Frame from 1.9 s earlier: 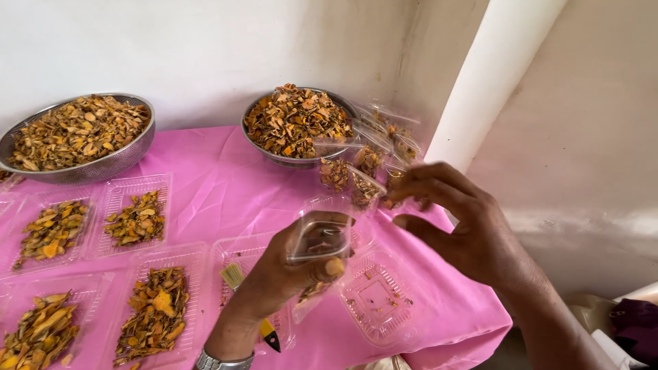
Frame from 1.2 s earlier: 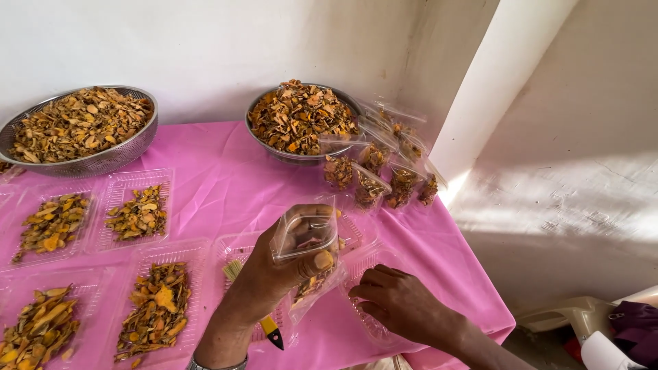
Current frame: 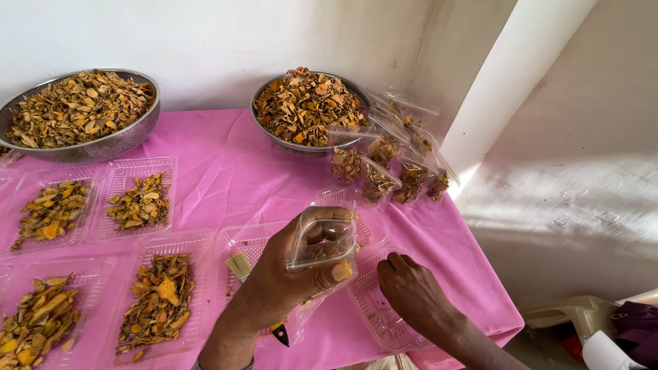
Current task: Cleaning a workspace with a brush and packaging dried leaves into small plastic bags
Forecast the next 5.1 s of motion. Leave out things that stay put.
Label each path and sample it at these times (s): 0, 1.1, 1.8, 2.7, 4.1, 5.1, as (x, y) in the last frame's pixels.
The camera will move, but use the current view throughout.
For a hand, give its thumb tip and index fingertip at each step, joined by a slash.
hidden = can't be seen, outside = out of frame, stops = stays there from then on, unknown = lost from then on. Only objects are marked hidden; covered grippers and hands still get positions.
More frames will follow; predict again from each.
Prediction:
small clear zip bag of dried leaves: (322, 257) (333, 263) (353, 265) (340, 256) (352, 264) (343, 255)
left hand: (347, 267)/(348, 218) (360, 279)/(364, 234) (386, 285)/(371, 258) (363, 279)/(366, 233) (374, 291)/(378, 246) (364, 274)/(369, 229)
right hand: (385, 275)/(389, 283) (414, 266)/(411, 268) (366, 238)/(356, 239) (407, 307)/(414, 309) (413, 234)/(403, 229) (411, 299)/(413, 300)

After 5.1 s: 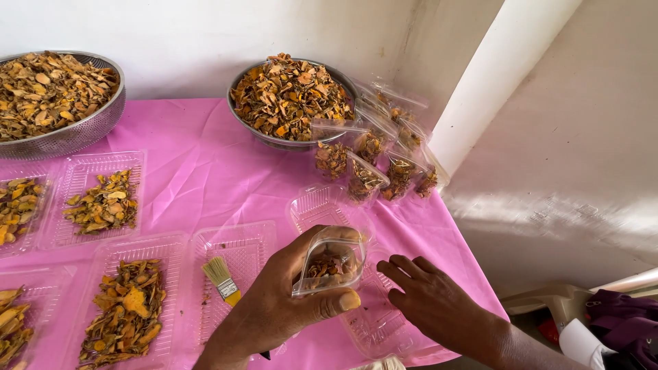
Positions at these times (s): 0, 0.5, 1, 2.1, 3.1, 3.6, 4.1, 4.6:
small clear zip bag of dried leaves: (329, 269) (329, 276) (330, 275) (344, 297) (339, 294) (333, 312) (366, 358) outside
left hand: (352, 295)/(357, 237) (355, 303)/(359, 246) (355, 303)/(360, 246) (373, 336)/(378, 278) (318, 268)/(330, 259) (311, 268)/(322, 267) (363, 328)/(366, 323) (391, 367)/(385, 369)
right hand: (399, 302)/(402, 303) (396, 301)/(407, 308) (387, 314)/(394, 312) (364, 293)/(344, 258) (376, 303)/(368, 272) (360, 360)/(363, 364) outside/(384, 334) (401, 369)/(394, 363)

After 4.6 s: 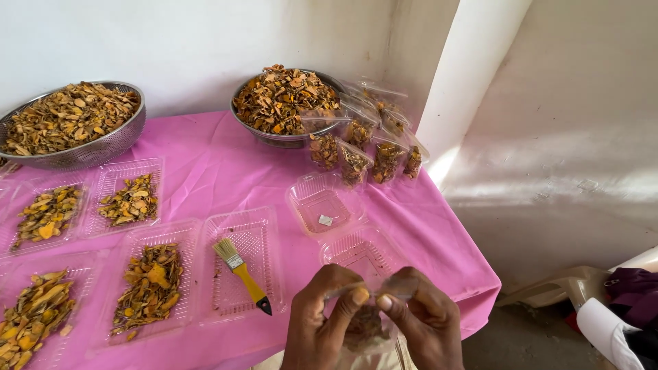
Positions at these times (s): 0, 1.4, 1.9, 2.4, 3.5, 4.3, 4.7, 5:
small clear zip bag of dried leaves: (365, 317) (406, 181) (411, 177) (447, 222) (412, 270) (433, 309) (411, 310) (442, 241)
right hand: (379, 302)/(374, 299) (436, 174)/(438, 163) (433, 177)/(438, 173) (486, 221)/(486, 224) (462, 260)/(447, 263) (502, 270)/(498, 307) (496, 283)/(482, 295) (531, 231)/(514, 239)

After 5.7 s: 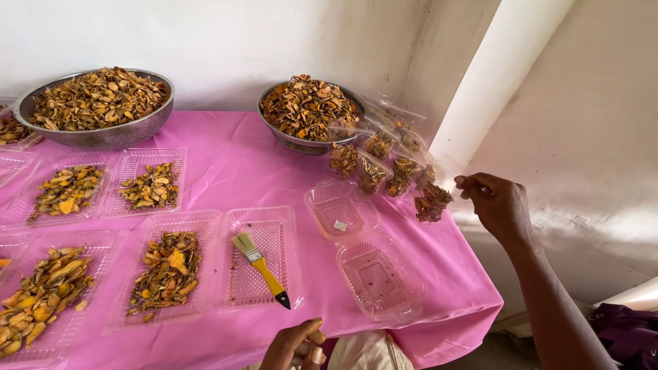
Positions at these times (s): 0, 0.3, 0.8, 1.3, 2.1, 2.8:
clear hinged plastic container: (362, 244) (362, 244) (362, 244) (362, 244) (366, 246) (270, 212)
left hand: (315, 352)/(318, 322) (313, 351)/(318, 325) (312, 352)/(317, 327) (295, 361)/(300, 338) (328, 188)/(322, 187) (196, 164)/(199, 145)
right hand: (461, 181)/(458, 188) (449, 173)/(450, 185) (449, 172)/(457, 166) (485, 187)/(493, 176) (415, 298)/(421, 279) (356, 236)/(348, 224)

